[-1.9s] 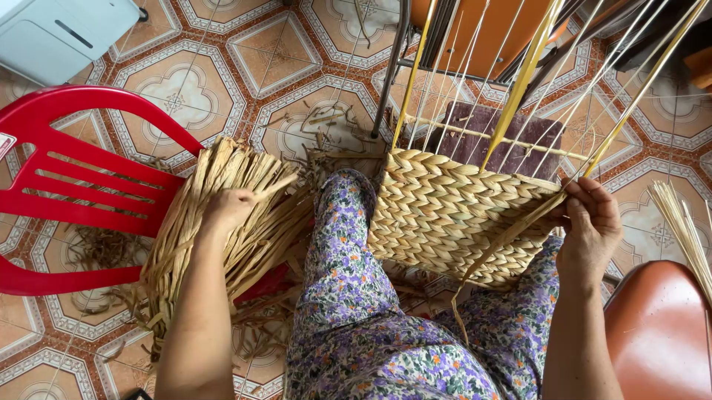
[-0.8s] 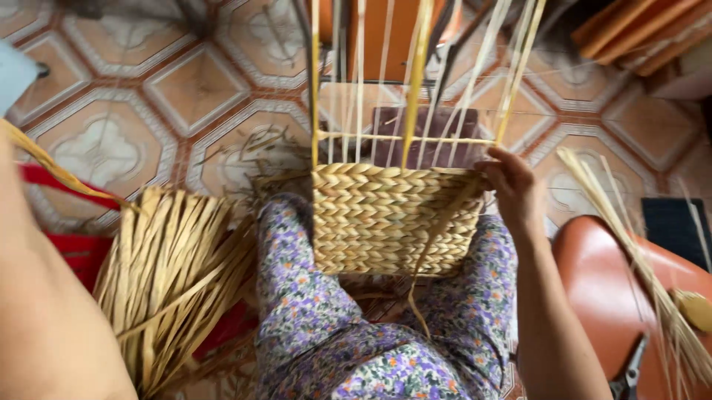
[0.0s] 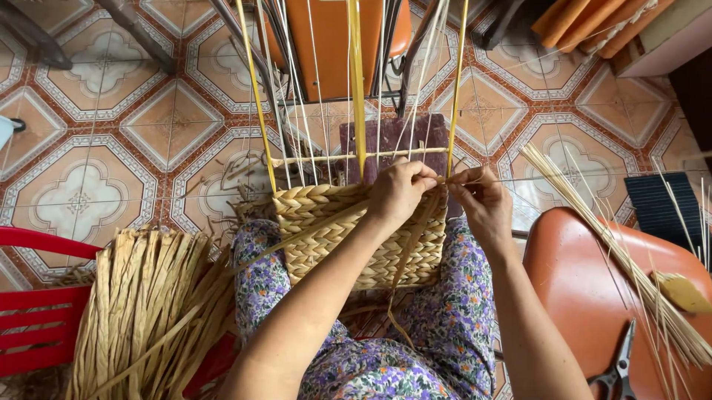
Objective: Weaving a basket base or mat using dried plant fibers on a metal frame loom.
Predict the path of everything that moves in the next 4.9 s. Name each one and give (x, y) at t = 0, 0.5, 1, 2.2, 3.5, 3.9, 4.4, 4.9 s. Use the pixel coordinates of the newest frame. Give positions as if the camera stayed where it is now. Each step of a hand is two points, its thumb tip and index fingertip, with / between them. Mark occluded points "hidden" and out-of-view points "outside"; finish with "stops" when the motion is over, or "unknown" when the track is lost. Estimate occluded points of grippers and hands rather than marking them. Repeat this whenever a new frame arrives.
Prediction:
dried fiber strand: (306, 232) (306, 224) (305, 235) (295, 277) (325, 189) (509, 65) (454, 74) (308, 210)
left hand: (433, 180)/(430, 177) (420, 174)/(420, 182) (406, 192)/(408, 191) (404, 178)/(373, 137) (404, 184)/(411, 180) (383, 152)/(407, 163) (384, 184)/(371, 172) (375, 221)/(365, 221)
right hand: (451, 186)/(456, 182) (443, 186)/(446, 181) (446, 175)/(441, 170) (422, 177)/(416, 174) (419, 176)/(418, 171) (419, 179)/(414, 172) (410, 183)/(406, 177) (407, 176)/(407, 172)

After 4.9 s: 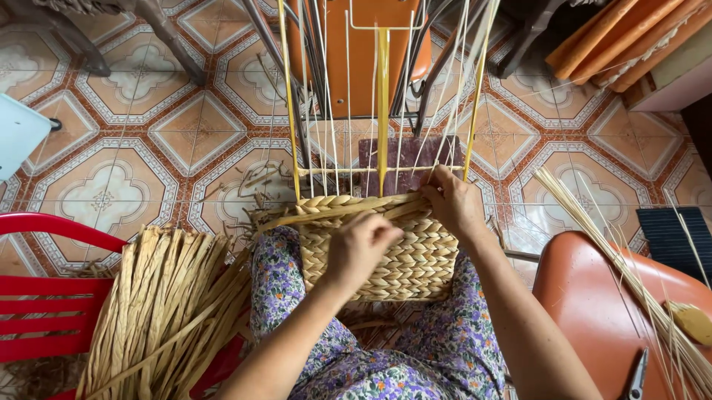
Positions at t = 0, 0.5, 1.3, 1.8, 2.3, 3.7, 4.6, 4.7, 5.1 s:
dried fiber strand: (328, 213) (310, 218) (322, 235) (279, 257) (290, 253) (332, 211) (361, 205) (327, 234) (389, 137)
left hand: (393, 228)/(383, 228) (389, 215)/(388, 217) (417, 168)/(413, 171) (403, 192)/(393, 163) (391, 211)/(393, 201) (368, 193)/(367, 154) (364, 208)/(357, 211) (356, 208)/(347, 213) (374, 194)/(376, 196)
right hand: (425, 187)/(426, 183) (421, 207)/(416, 186) (426, 187)/(427, 186) (415, 188)/(414, 188) (419, 186)/(421, 183) (403, 189)/(401, 186) (397, 197)/(393, 188) (392, 201)/(388, 190) (395, 192)/(397, 185)

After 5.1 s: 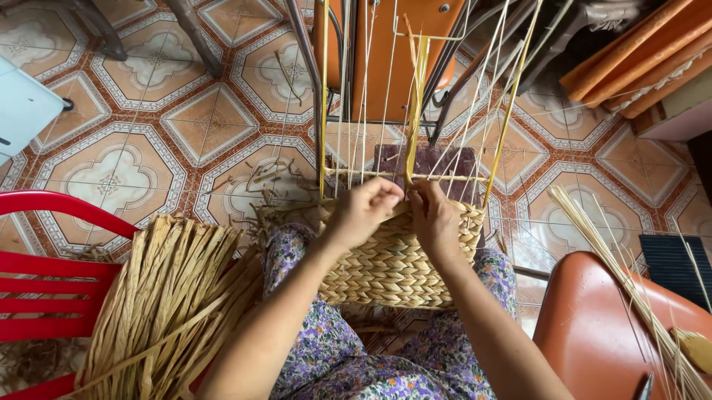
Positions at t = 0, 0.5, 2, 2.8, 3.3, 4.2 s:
dried fiber strand: (414, 139) (451, 131) (357, 254) (386, 200) (349, 173) (324, 198)
left hand: (395, 194)/(396, 196) (400, 182)/(399, 189) (294, 201)/(298, 198) (387, 207)/(387, 197) (400, 186)/(400, 186) (386, 225)/(375, 207)
right hand: (414, 194)/(417, 187) (414, 203)/(411, 193) (448, 203)/(441, 194) (400, 201)/(397, 189) (410, 189)/(407, 183) (403, 183)/(405, 187)

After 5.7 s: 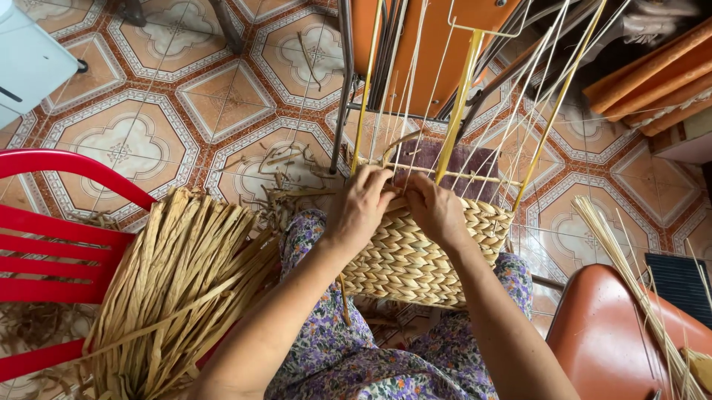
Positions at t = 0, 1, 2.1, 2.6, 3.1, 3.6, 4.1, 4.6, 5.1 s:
dried fiber strand: (343, 283) (322, 232) (336, 230) (344, 288) (344, 288) (344, 288) hidden hidden hidden
dried fiber strand: hidden (209, 223) hidden (297, 210) (305, 203) (310, 200) (321, 212) (471, 226) (260, 197)
left hand: (394, 190)/(393, 169) (213, 219)/(217, 219) unknown
right hand: (408, 187)/(405, 186) (432, 200)/(425, 188) (440, 199)/(433, 190) (419, 185)/(419, 184) (422, 207)/(422, 203) (419, 167)/(418, 173) (397, 183)/(395, 181) (414, 176)/(407, 181) (399, 178)/(401, 178)

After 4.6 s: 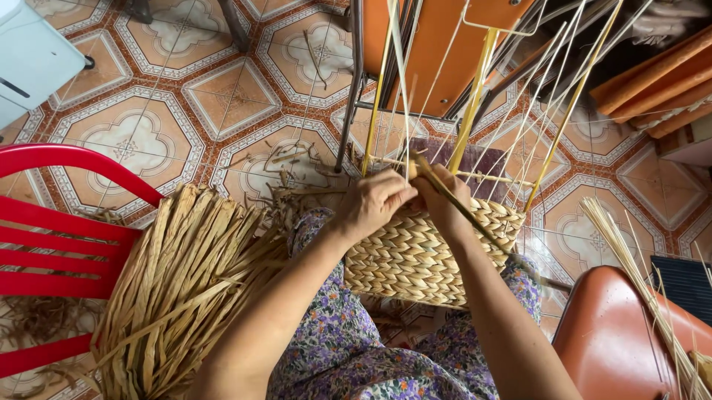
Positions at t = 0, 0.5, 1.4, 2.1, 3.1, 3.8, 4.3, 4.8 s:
dried fiber strand: (478, 228) (269, 195) (277, 153) (265, 196) (359, 190) (390, 179) (331, 183) (295, 172)
left hand: (412, 190)/(406, 190) (382, 193)/(378, 176) (388, 174)/(386, 173) (367, 188)/(356, 165) (361, 180)/(364, 183) (380, 167)/(380, 167) (365, 187)/(349, 160) (355, 200)/(360, 195)
right hand: (422, 177)/(415, 181) (407, 178)/(409, 179) (404, 176)/(406, 176) (394, 183)/(393, 184) (374, 188)/(375, 179) (391, 178)/(388, 174) (378, 184)/(376, 180) (396, 166)/(392, 171)

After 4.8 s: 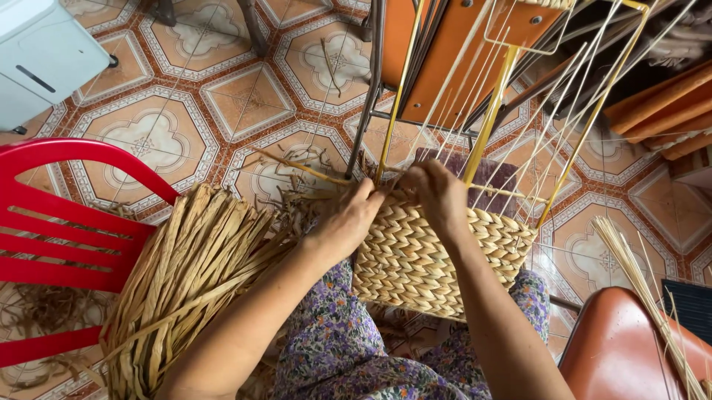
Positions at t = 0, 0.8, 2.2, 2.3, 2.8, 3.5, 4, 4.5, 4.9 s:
dried fiber strand: (311, 172) (330, 171) (321, 239) (321, 239) (308, 232) (297, 241) stops
left hand: (369, 203)/(374, 198) (372, 201)/(367, 193) (261, 152)/(268, 154) (279, 179)/(284, 185) (384, 235)/(369, 215) (370, 188)/(369, 186) (379, 190)/(383, 188) (380, 191)/(383, 178) (366, 185)/(375, 187)
right hand: (412, 172)/(407, 176) (386, 187)/(386, 180) (443, 204)/(435, 201) (430, 194)/(424, 190) (362, 181)/(373, 181) (359, 164)/(355, 155) (401, 185)/(404, 182) (393, 189)/(410, 181) (379, 197)/(388, 188)

